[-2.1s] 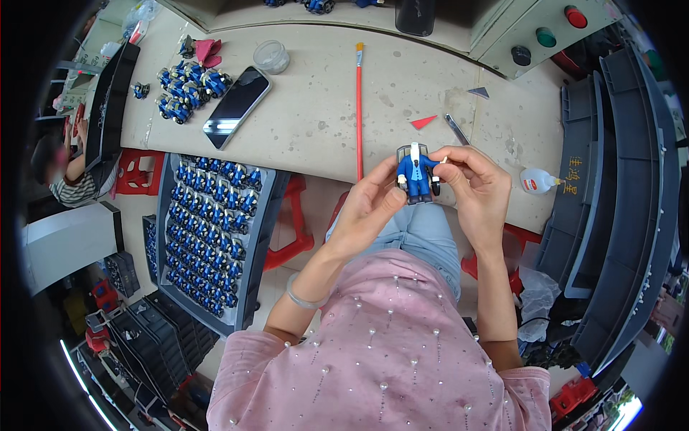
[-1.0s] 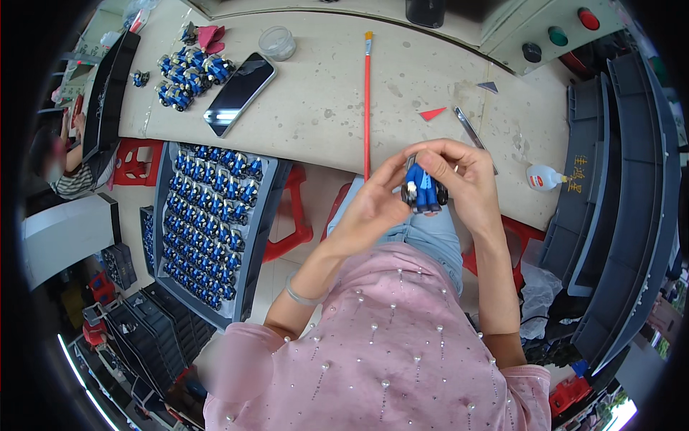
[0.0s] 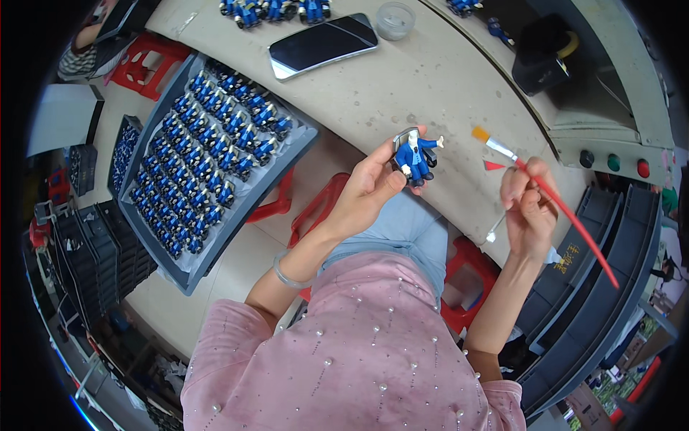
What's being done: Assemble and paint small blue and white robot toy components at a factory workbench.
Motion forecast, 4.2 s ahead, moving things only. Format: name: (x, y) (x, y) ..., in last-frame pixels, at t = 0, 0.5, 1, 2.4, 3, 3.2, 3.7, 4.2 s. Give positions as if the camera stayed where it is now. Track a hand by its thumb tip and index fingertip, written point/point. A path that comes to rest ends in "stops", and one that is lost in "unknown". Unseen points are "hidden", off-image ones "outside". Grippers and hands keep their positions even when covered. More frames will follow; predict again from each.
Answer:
blue and white wheelchair toy figure: (415, 157) (446, 178) (450, 186) (453, 200) (454, 194) (454, 193) (460, 193) (445, 185)
red-handled paintbrush: (556, 199) (579, 225) (571, 245) (521, 244) (516, 243) (519, 244) (519, 240) (563, 241)
left hand: (413, 172)/(417, 131) (444, 193)/(453, 155) (439, 184)/(460, 172) (454, 219)/(460, 176) (454, 220)/(460, 168) (451, 217)/(456, 166) (456, 220)/(453, 159) (454, 220)/(441, 159)
right hand: (539, 196)/(522, 164) (508, 191)/(504, 194) (502, 203)/(501, 201) (489, 190)/(499, 186) (481, 190)/(493, 186) (482, 190)/(494, 189) (485, 200)/(506, 200) (554, 229)/(531, 200)

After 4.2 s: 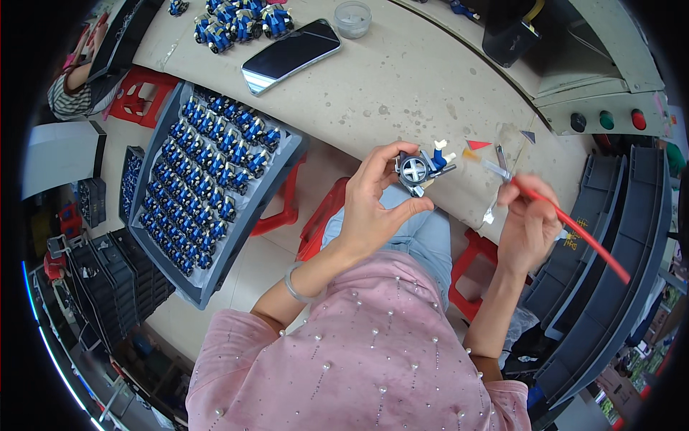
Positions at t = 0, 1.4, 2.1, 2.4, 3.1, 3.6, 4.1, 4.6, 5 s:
blue and white wheelchair toy figure: (420, 170) (423, 174) (422, 170) (426, 182) (411, 173) (375, 176) (228, 207) (197, 275) (199, 270)
red-handled paintbrush: (553, 210) (481, 206) (480, 211) (488, 214) (475, 211) (453, 207) (418, 189) (472, 187) (515, 182)
left hand: (435, 205)/(412, 144) (444, 202)/(410, 169) (431, 208)/(396, 142) (424, 195)/(401, 147) (419, 205)/(394, 147) (378, 196)/(355, 157) (239, 220)/(212, 205) (202, 283)/(188, 274) (202, 274)/(188, 269)
right hand: (541, 198)/(513, 172) (444, 175)/(463, 176) (446, 174)/(463, 174) (451, 171)/(471, 174) (434, 153)/(461, 160) (392, 153)/(423, 155) (356, 137)/(379, 142) (414, 135)/(433, 148) (470, 127)/(483, 141)

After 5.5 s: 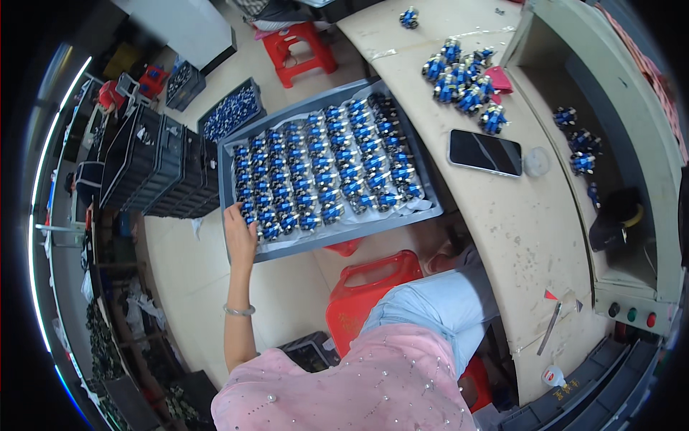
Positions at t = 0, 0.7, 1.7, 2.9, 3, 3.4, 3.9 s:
blue and white wheelchair toy figure: hidden hidden outside (539, 312) (540, 315) (537, 314) (528, 276)
red-handled paintbrush: (558, 414) outside outside (581, 392) (571, 392) (592, 394) (602, 353)
left hand: (254, 226)/(243, 207) (488, 268)/(498, 249) (528, 428)/(560, 404) (522, 330)/(550, 298) (523, 331)/(551, 299) (523, 333)/(543, 301) (523, 289)/(530, 266)
right hand: (608, 355)/(623, 341) outside outside (564, 361)/(557, 355) (563, 364)/(553, 355) (589, 371)/(580, 365) (601, 323)/(597, 314)

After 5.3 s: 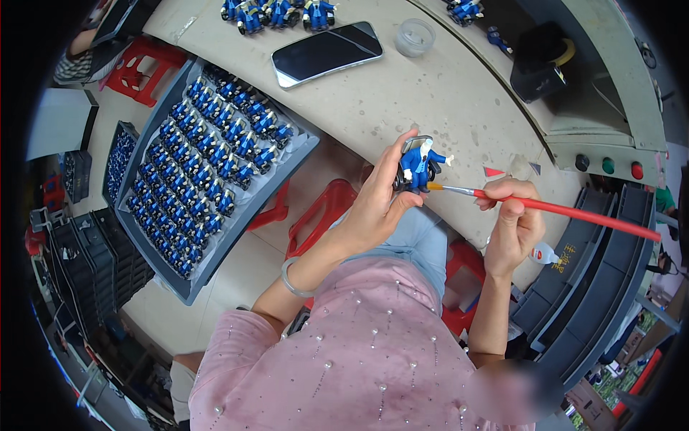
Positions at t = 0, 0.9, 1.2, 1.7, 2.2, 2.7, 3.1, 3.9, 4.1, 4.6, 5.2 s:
blue and white wheelchair toy figure: (419, 165) (444, 185) (453, 188) (464, 162) (487, 115) (493, 121) stops
blue and white wheelchair toy figure: outside outside outside outside outside outside outside outside (235, 15) (465, 220) (453, 235)
red-handled paintbrush: (547, 207) (565, 245) (576, 219) (507, 174) (514, 166) (512, 172) stops
small black plastic part: hidden hidden hidden hidden (403, 113) (403, 113) hidden hidden hidden (507, 255) (489, 262)
left hand: (429, 199)/(404, 130) (446, 218)/(431, 154) (453, 212)/(443, 159) (471, 182)/(460, 150) (479, 136)/(477, 99) (255, 19)/(239, 2) outside outside outside (469, 228)/(474, 199) (458, 251)/(463, 213)
right hand: (513, 200)/(489, 189) (528, 234)/(509, 225) (547, 206)/(528, 210) (500, 191)/(502, 203) (514, 174)/(522, 176) (416, 127)/(419, 111) (402, 122)/(409, 111) (441, 115)/(437, 106) (457, 120)/(455, 110) (511, 253)/(506, 235) (485, 265)/(483, 246)

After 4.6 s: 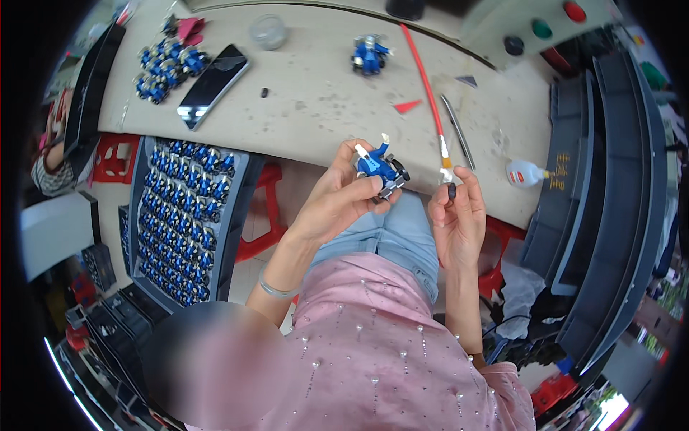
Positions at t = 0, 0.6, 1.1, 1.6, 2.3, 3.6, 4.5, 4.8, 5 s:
blue and white wheelchair toy figure: (380, 169) (384, 191) (381, 185) (381, 190) (383, 195) (377, 191) (381, 200) (384, 201) (388, 202)
small black plastic part: (452, 191) (437, 207) (426, 196) (429, 199) (431, 201) (422, 170) (391, 210) stops
left hand: (374, 176)/(379, 143) (385, 206)/(388, 164) (376, 194)/(386, 160) (387, 209)/(382, 149) (393, 221)/(388, 160) (376, 207)/(386, 162) (388, 224)/(383, 168) (388, 225)/(389, 168) (391, 226)/(392, 170)
right hand: (465, 187)/(450, 168) (440, 213)/(431, 191) (421, 200)/(427, 189) (426, 202)/(429, 188) (438, 207)/(433, 190) (423, 176)/(429, 170) (396, 209)/(397, 202) stops

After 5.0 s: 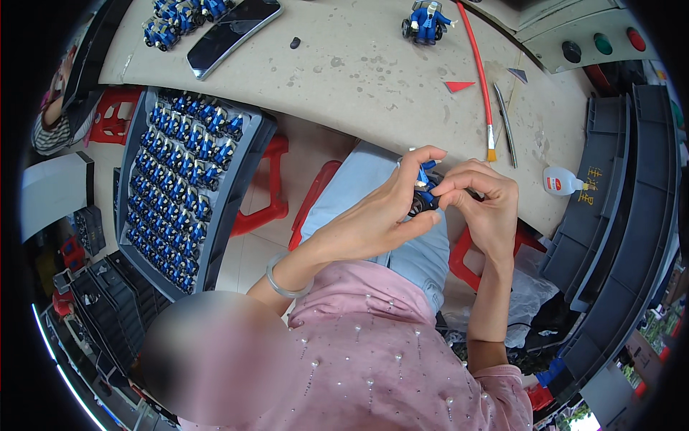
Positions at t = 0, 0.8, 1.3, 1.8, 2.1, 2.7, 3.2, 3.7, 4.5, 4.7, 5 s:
blue and white wheelchair toy figure: (425, 189) (434, 189) (405, 170) (426, 182) (424, 184) (429, 191) (431, 195) (430, 195) (399, 172) (390, 163) (389, 168)
small black plastic part: (440, 198) (451, 202) (451, 123) (454, 112) stops
white glue bottle with yellow nozzle: (562, 181) (562, 181) (562, 181) (560, 182) (531, 214) (514, 252) (503, 255) (502, 254) (578, 198) (557, 162) (544, 140)
left hand: (427, 217)/(437, 153) (433, 219)/(443, 154) (408, 192)/(415, 136) (427, 216)/(438, 146) (424, 219)/(434, 148) (435, 224)/(441, 154) (434, 230)/(441, 156) (434, 229)/(442, 156) (402, 203)/(405, 130) (392, 195)/(394, 119) (395, 201)/(392, 126)
right hand: (437, 197)/(438, 190) (451, 195)/(455, 189) (458, 130)/(465, 128) (553, 172)/(574, 174) (529, 214)/(542, 192) (490, 258)/(515, 228) (471, 255)/(502, 229) (469, 254)/(501, 229) (572, 208)/(570, 174) (549, 164)/(557, 147) (534, 148)/(544, 125)

